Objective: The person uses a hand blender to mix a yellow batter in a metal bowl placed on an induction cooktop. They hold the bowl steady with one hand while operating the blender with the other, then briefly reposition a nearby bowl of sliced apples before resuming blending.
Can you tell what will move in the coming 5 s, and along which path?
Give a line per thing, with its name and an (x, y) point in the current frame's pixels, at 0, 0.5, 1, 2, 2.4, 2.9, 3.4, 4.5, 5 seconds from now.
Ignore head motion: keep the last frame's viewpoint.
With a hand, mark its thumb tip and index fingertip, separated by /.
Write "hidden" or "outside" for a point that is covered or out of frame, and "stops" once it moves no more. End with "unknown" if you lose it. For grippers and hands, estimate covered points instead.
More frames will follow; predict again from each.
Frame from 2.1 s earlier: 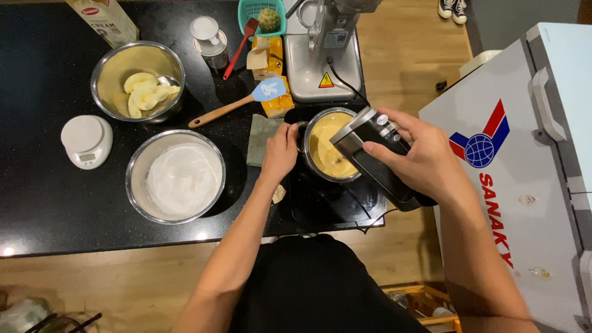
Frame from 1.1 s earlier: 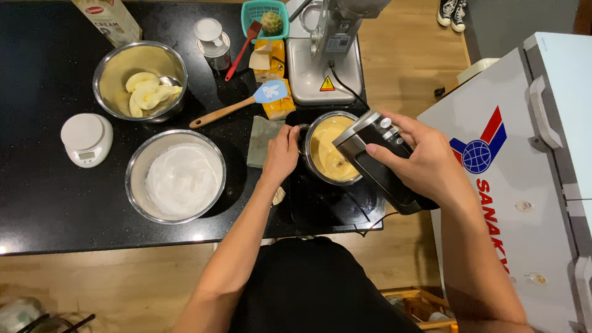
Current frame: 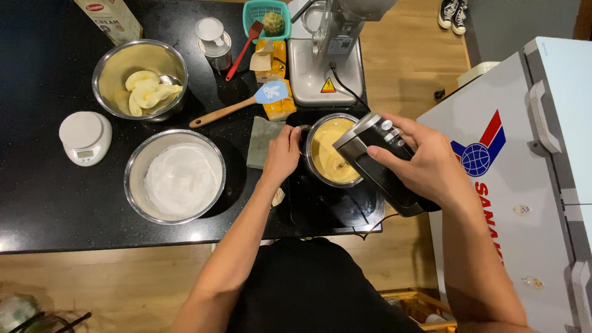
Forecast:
black and silver electric hand mixer: (384, 163) (384, 161) (384, 162) (383, 165) (383, 164) (363, 151) (383, 158) (370, 155) (372, 161)
right hand: (373, 152)/(385, 117) (371, 149)/(384, 116) (366, 150)/(377, 116) (372, 154)/(382, 119) (370, 153)/(381, 118) (348, 143)/(354, 104) (367, 143)/(379, 111) (357, 142)/(371, 109) (354, 148)/(368, 113)

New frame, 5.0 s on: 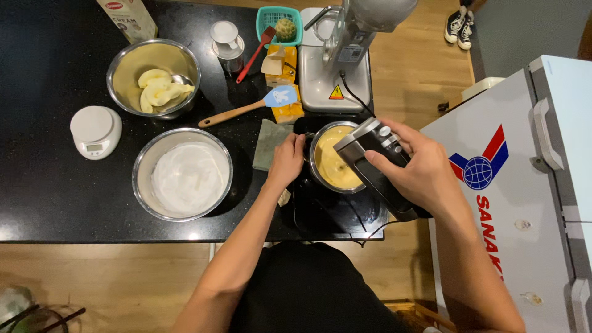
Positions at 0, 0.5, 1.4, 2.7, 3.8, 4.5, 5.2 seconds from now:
black and silver electric hand mixer: (381, 167) (380, 163) (382, 158) (383, 151) (383, 162) (390, 171) (387, 171)
right hand: (364, 154)/(378, 120) (366, 149)/(381, 117) (371, 143)/(386, 111) (372, 132)/(385, 101) (371, 148)/(385, 116) (375, 158)/(389, 125) (373, 160)/(387, 128)

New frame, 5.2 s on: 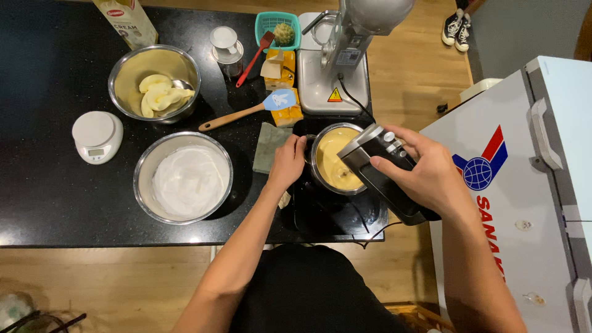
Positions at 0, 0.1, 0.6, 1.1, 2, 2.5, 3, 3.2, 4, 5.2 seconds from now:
black and silver electric hand mixer: (386, 172) (383, 172) (384, 169) (377, 170) (384, 165) (382, 161) (389, 166) (386, 157) (391, 164) (395, 171)
steel bowl of white whipped foam: (183, 178) (183, 178) (183, 178) (183, 178) (183, 178) (165, 183) (86, 189) stops
steel bowl of pale yellow slices: (154, 83) (154, 83) (154, 83) (154, 83) (154, 83) (154, 83) (154, 83) (159, 83) (211, 162) (223, 164)
left hand: (303, 135)/(305, 152) (303, 135)/(305, 151) (297, 141)/(301, 154) (299, 146)/(303, 157) (272, 164)/(272, 170) (239, 170)/(223, 171) (189, 137)/(191, 144) (176, 112)/(176, 123) (208, 205)/(196, 206) (237, 200)/(250, 209)
right hand: (372, 162)/(385, 130) (368, 160)/(379, 128) (368, 155)/(382, 121) (362, 155)/(375, 123) (370, 143)/(387, 110) (376, 144)/(388, 108) (377, 151)/(385, 113) (378, 150)/(390, 106) (385, 151)/(393, 112) (400, 162)/(408, 138)

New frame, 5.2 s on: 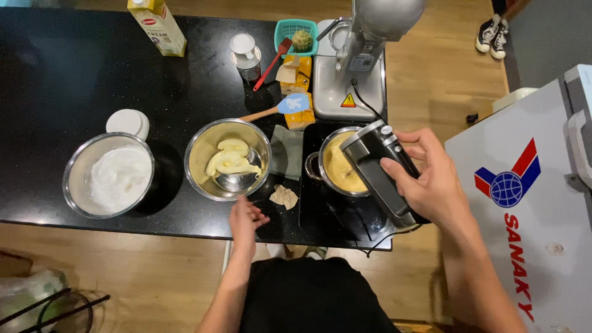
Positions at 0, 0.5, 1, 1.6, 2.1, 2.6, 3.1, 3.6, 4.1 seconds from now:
black and silver electric hand mixer: (383, 172) (385, 178) (374, 184) (368, 192) (366, 200) (365, 227) (271, 201) (267, 209) (265, 208)
left hand: (238, 195)/(251, 205) (289, 180)/(286, 184) (197, 195)/(190, 201) (191, 183)/(198, 194) (187, 176)/(192, 188) (190, 166)/(193, 178) (175, 165)/(165, 167) (205, 135)/(201, 132) (330, 149)/(321, 143)
right hand: (388, 163)/(398, 139) (391, 163)/(396, 152) (385, 169)/(389, 169) (380, 177)/(386, 171) (382, 185)/(394, 180) (374, 223)/(416, 244) (265, 216)/(295, 215) (259, 226)/(280, 217) (359, 213)/(370, 211)

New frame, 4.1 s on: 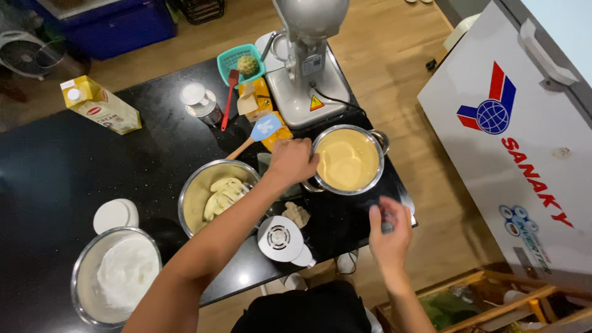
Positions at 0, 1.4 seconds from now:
left hand: (318, 157)/(307, 155) (312, 146)/(308, 150)
right hand: (373, 207)/(382, 200) (380, 166)/(384, 166)

